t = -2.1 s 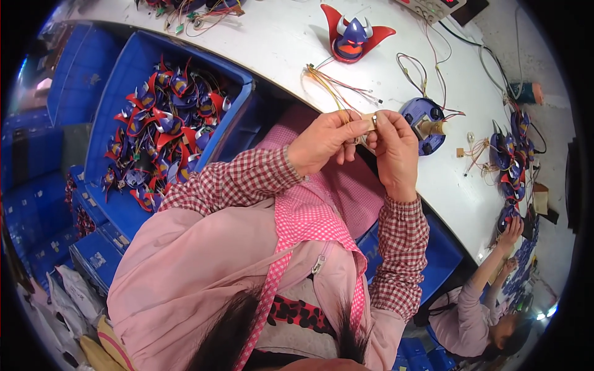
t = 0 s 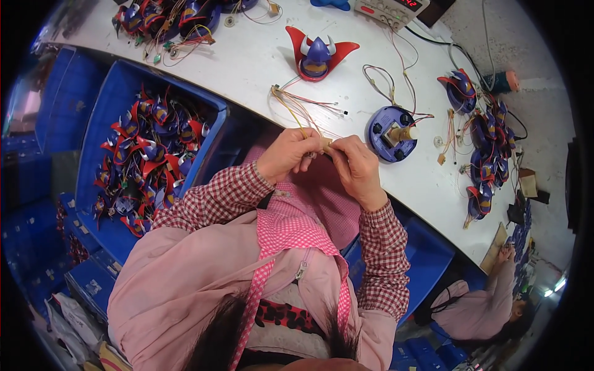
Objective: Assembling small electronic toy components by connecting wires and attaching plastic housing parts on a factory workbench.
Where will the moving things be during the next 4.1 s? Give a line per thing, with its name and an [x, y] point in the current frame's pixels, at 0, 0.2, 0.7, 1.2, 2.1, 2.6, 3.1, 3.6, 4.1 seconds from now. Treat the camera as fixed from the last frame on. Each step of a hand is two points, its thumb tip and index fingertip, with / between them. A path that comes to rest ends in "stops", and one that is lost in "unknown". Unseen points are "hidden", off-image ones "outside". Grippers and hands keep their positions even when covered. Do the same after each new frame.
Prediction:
purple horned toy head with red collar: [316, 56] [316, 56] [316, 56] [316, 56] [316, 56] [319, 46] [338, 49] [399, 114] [346, 109]
round purple toy base: [391, 134] [391, 134] [391, 134] [395, 134] [395, 133] [395, 133] [395, 133] [388, 142] [364, 148]
wire harness with small circuit boards: [299, 109] [298, 109] [302, 110] [308, 117] [308, 117] [316, 104] [347, 119] [373, 157] [321, 183]
tan power test plug with leads: [400, 134] [400, 134] [400, 134] [408, 131] [436, 128] stops
left hand: [321, 141]/[321, 149] [320, 141]/[321, 149] [312, 154]/[308, 139] [388, 160]/[390, 105] [308, 90]/[287, 62] [326, 69]/[299, 46] [347, 65]/[337, 45] [389, 133]/[387, 106] [363, 143]/[371, 100]
right hand: [333, 151]/[335, 146] [333, 151]/[335, 147] [387, 167]/[399, 155] [392, 130]/[403, 121] [439, 124]/[441, 125] [287, 114]/[292, 97] [365, 97]/[362, 86] [416, 123]/[422, 123] [409, 112]/[418, 96]

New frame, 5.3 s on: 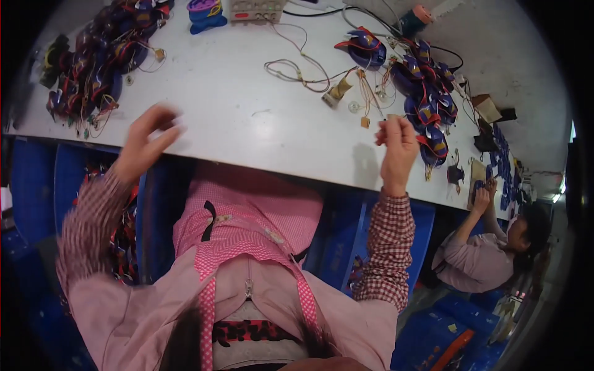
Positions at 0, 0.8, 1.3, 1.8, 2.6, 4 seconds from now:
tan power test plug with leads: [337, 92] [337, 92] [337, 92] [337, 92] [337, 92] [305, 120]
purple horned toy head with red collar: [365, 45] [362, 49] outside [329, 9] [214, 73] [206, 72]
round purple toy base: [369, 58] [368, 67] [464, 49] [419, 90] [293, 122] [294, 125]
wire harness with small circuit boards: [368, 96] [368, 96] [411, 51] [188, 255] [209, 142] [209, 142]
left hand: [178, 131]/[175, 116] [344, 56]/[365, 40] outside unknown
right hand: [388, 121]/[384, 116] [374, 46]/[376, 43] [479, 55]/[475, 58] [448, 64]/[434, 54] [318, 110]/[324, 109] [292, 123]/[297, 115]

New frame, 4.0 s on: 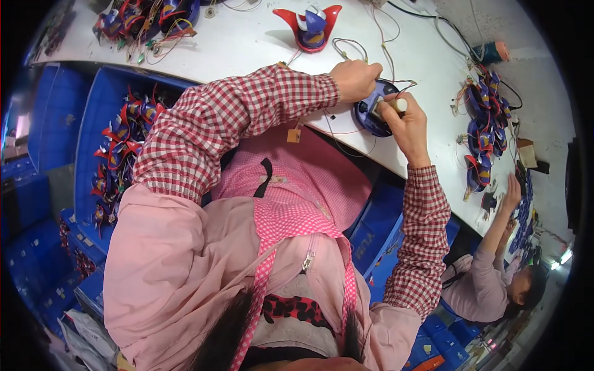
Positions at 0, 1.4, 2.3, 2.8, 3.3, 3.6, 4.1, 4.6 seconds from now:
wire harness with small circuit boards: [297, 128] [294, 93] [287, 91] [293, 95] [287, 94] stops
left hand: [374, 81]/[371, 74] [269, 127]/[270, 123] [272, 121]/[274, 118] [277, 132]/[281, 130] [279, 134]/[281, 139] stops
right hand: [382, 106]/[387, 101] [297, 122]/[306, 112] [299, 69]/[304, 58] [299, 136]/[293, 134] [286, 141]/[293, 130] [286, 143]/[290, 133] [287, 142]/[288, 137] [287, 145]/[287, 138]

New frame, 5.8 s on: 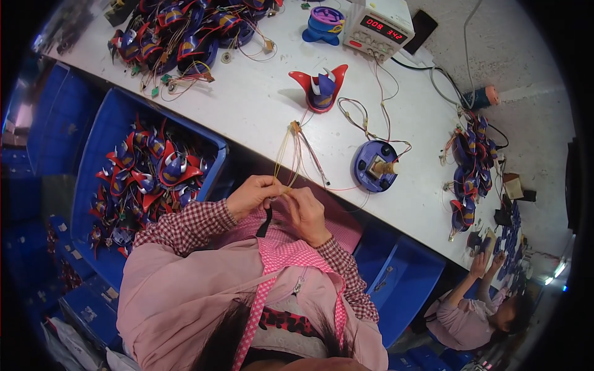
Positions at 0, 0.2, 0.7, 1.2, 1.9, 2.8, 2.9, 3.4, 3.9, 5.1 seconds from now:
tan power test plug with leads: [383, 168] [383, 168] [383, 168] [384, 158] [425, 174] stops
purple horned toy head with red collar: [321, 90] [321, 90] [321, 90] [321, 90] [321, 90] [333, 91] [341, 100] [381, 160] [301, 163] hidden
round purple toy base: [375, 166] [375, 166] [375, 166] [379, 169] [391, 188] [391, 188] [391, 188] [381, 178] [279, 231] hidden
wire harness with small circuit boards: [295, 151] [295, 152] [306, 159] [306, 159] [306, 159] [322, 169] [341, 175] [358, 202] [276, 237] hidden
right hand: [289, 197]/[290, 191] [288, 197]/[289, 191] [315, 208]/[326, 198] [373, 157]/[384, 151] [432, 165]/[433, 167] [321, 135]/[326, 133] [347, 142]/[347, 143] [394, 152]/[399, 148] [354, 135]/[354, 123] [292, 201]/[294, 192]

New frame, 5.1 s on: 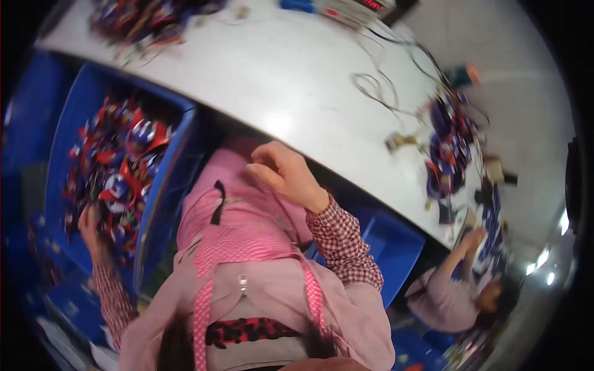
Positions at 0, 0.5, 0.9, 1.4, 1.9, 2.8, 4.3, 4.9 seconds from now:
tan power test plug with leads: [400, 142] [400, 142] [400, 142] [400, 142] [400, 142] [406, 142] [373, 150] [373, 150]
purple horned toy head with red collar: [444, 180] [444, 180] [441, 184] [436, 185] [385, 159] [299, 71] stops
round purple toy base: hidden [442, 195] [437, 205] [430, 217] [405, 219] [365, 148] stops
wire harness with small circuit boards: hidden hidden [418, 201] [403, 203] [368, 206] [293, 159] [284, 139] [285, 140]
left hand: [93, 207]/[92, 200] [418, 163]/[420, 154] [448, 195]/[454, 168] [440, 196]/[446, 175] [366, 186]/[408, 144] [338, 120]/[340, 91] [280, 115]/[284, 106] [275, 138]/[273, 120]
right hand: [260, 165]/[263, 156] [428, 198]/[427, 195] [435, 187]/[439, 192] [439, 222]/[435, 220] [410, 229]/[409, 219] [404, 141]/[409, 138] [293, 184]/[300, 172] [289, 171]/[286, 169]

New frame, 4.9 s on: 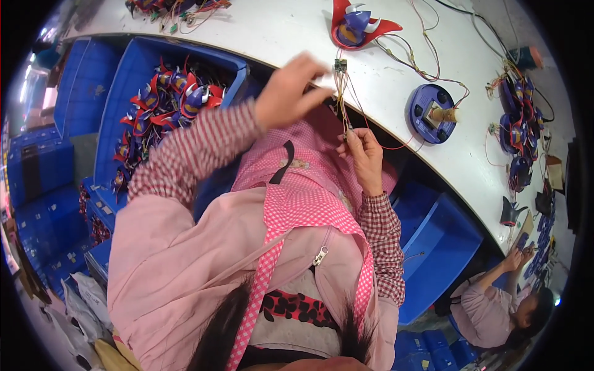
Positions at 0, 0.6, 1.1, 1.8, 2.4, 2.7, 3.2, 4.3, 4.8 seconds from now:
wire harness with small circuit boards: [344, 100] [341, 95] [335, 101] [335, 97] [333, 94] [328, 91] [330, 91] [324, 86] [324, 87]
left hand: [333, 94]/[329, 75] [323, 118]/[323, 112] [323, 124]/[326, 117] [323, 120]/[327, 114] [318, 122]/[322, 120] [327, 127]/[331, 126] [331, 128]/[332, 128] [323, 129]/[328, 127] [324, 130]/[328, 128]
right hand: [349, 134]/[346, 132] [342, 142]/[347, 138] [335, 66]/[350, 69] [344, 63]/[356, 65] [329, 135]/[333, 131] [334, 137]/[340, 134] [335, 148]/[342, 139] [328, 142]/[331, 141] [328, 145]/[332, 141]

